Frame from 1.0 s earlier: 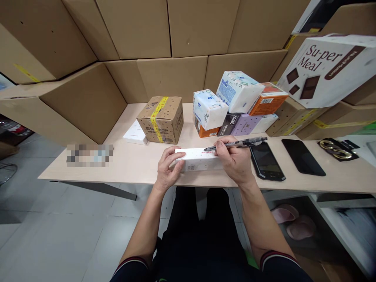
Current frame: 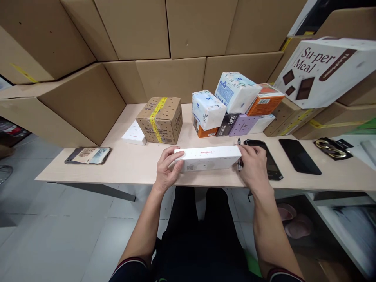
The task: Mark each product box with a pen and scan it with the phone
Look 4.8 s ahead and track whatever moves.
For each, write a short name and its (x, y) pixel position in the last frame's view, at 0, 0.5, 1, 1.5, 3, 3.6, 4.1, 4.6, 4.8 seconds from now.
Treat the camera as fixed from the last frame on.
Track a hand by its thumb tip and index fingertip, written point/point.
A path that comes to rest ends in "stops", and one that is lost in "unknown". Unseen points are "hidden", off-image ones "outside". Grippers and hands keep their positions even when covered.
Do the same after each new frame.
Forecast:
black and clear pen: (239, 154) (233, 159) stops
flat white product box with red lettering: (207, 157) (207, 158) (208, 158) (194, 159) (194, 159) (194, 159) (207, 158) (207, 158) (196, 151)
rugged black scanner phone: (267, 159) (260, 156) (262, 152) (238, 168) (222, 178) (223, 172) (268, 161) (255, 163) (254, 162)
left hand: (182, 161)/(184, 153) (182, 161)/(184, 153) (180, 161)/(180, 150) (191, 172)/(200, 163) (207, 161)/(216, 161) (208, 160)/(217, 160) (183, 165)/(169, 142) (182, 165)/(177, 149) (169, 161)/(165, 152)
right hand: (238, 158)/(235, 146) (244, 156)/(256, 143) (248, 161)/(276, 147) (222, 181)/(258, 158) (216, 184)/(245, 162) (217, 183)/(247, 160) (250, 170)/(293, 158) (245, 169)/(266, 158) (246, 168)/(263, 160)

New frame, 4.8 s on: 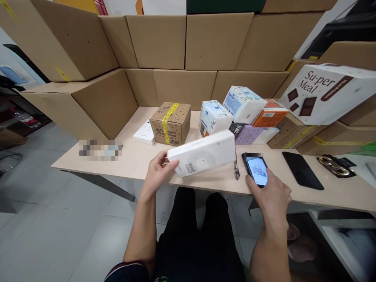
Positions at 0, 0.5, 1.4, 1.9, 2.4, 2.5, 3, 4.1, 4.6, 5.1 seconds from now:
flat white product box with red lettering: (202, 154) (165, 111) stops
white and blue floral tissue pack: (217, 117) (217, 117) (217, 119) (206, 157) (203, 154) (204, 155) (208, 154) stops
left hand: (178, 159)/(174, 151) (155, 109)/(150, 112) (215, 137)/(221, 119) (186, 154)/(188, 154) unknown
right hand: (249, 175)/(266, 169) (247, 174)/(264, 168) (237, 163)/(240, 156) (222, 169)/(224, 151) (213, 169)/(223, 154) (216, 168)/(222, 157) (222, 166)/(229, 154) (221, 168)/(229, 155) stops

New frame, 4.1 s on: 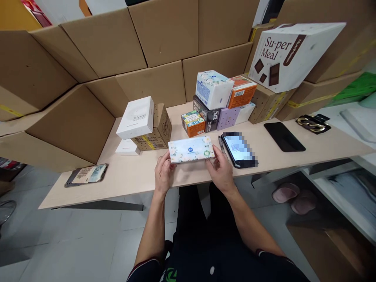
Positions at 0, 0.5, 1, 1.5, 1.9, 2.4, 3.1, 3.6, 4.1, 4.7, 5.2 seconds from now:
black and clear pen: (222, 147) (222, 147) (222, 147) (222, 147) (216, 148) (234, 145) (208, 137) (203, 138) (207, 136) (214, 152) (212, 160)
left hand: (167, 160)/(169, 150) (171, 160)/(170, 148) (180, 163)/(172, 147) (185, 164)/(181, 151) (184, 164)/(180, 151) stops
right hand: (207, 160)/(212, 145) (206, 159)/(214, 143) (205, 160)/(211, 144) (218, 155)/(219, 152) (216, 157)/(212, 155) (232, 142)/(238, 142) (199, 134)/(198, 138) (195, 136)/(194, 142) (196, 135)/(195, 140) (219, 151)/(210, 143) (225, 152)/(245, 136)

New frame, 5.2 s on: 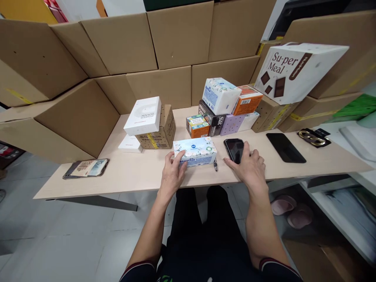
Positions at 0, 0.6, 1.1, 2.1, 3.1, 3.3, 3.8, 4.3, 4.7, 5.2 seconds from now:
rugged black scanner phone: (237, 153) (236, 151) (224, 156) (213, 152) (250, 150) (255, 152) (257, 154) (260, 156) stops
white and blue floral tissue pack: (194, 151) (192, 153) (192, 153) (192, 153) (193, 153) (195, 152) (194, 154) (155, 153) (153, 151) (153, 151)
small orange box with colorful face: (197, 126) (197, 126) (197, 126) (197, 126) (197, 126) (197, 126) (197, 126) (197, 126) (197, 127) (195, 138)
left hand: (184, 163)/(183, 152) (207, 176)/(209, 164) (217, 166)/(213, 148) (208, 163)/(202, 146) (194, 162)/(184, 147) (194, 164)/(180, 142) (187, 165)/(179, 149) (146, 161)/(137, 148) (175, 171)/(181, 166) (190, 157)/(181, 140)
right hand: (227, 157)/(248, 143) (229, 160)/(248, 140) (221, 165)/(233, 140) (212, 163)/(224, 135) (241, 157)/(262, 139) (247, 157)/(264, 143) (250, 151)/(265, 142) (240, 154)/(240, 149) (198, 141)/(200, 129) (198, 141)/(198, 136)

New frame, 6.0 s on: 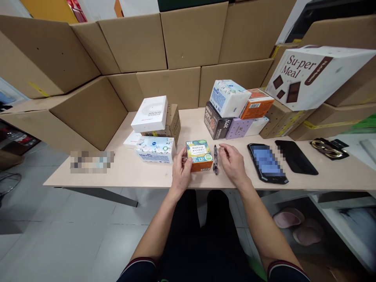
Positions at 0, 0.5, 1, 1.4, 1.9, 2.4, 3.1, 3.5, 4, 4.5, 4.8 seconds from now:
black and clear pen: (216, 159) (219, 148) (215, 149) (217, 148) (212, 149) (213, 151) (221, 151) (224, 155) (223, 134) (206, 137) (205, 136)
left hand: (190, 157)/(185, 146) (200, 162)/(188, 148) (201, 165)/(189, 146) (197, 161)/(194, 150) (197, 164)/(192, 149) (198, 164)/(192, 149) (201, 166)/(189, 151) (197, 167)/(196, 151) (200, 165)/(197, 153) stops
right hand: (219, 149)/(217, 144) (222, 150)/(220, 142) (217, 152)/(215, 152) (218, 150)/(215, 153) (213, 152)/(212, 153) (215, 153)/(212, 156) (221, 153)/(215, 150) (232, 145)/(230, 134) (226, 129)/(218, 131) (202, 134)/(203, 141) (199, 135)/(201, 142)

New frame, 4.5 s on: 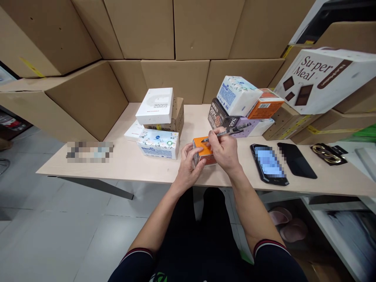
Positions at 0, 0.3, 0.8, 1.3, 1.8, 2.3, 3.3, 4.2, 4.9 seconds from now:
black and clear pen: (226, 133) (223, 133) (223, 134) (228, 155) stops
rugged black scanner phone: (270, 164) (270, 164) (270, 164) (270, 164) (267, 161) (262, 162) (222, 166) (226, 160) (274, 161)
left hand: (205, 161)/(203, 150) (205, 160)/(202, 150) (204, 160)/(202, 149) (203, 159)/(202, 148) (204, 160)/(202, 148) (200, 161)/(195, 147) (215, 171)/(206, 152) (210, 170)/(200, 153) (208, 165)/(192, 142)
right hand: (211, 131)/(210, 138) (207, 131)/(208, 139) (210, 131)/(210, 137) (232, 155)/(224, 146) (242, 159)/(255, 147) (251, 167)/(273, 157) (215, 177)/(237, 152) (220, 174)/(248, 149) (262, 167)/(290, 156)

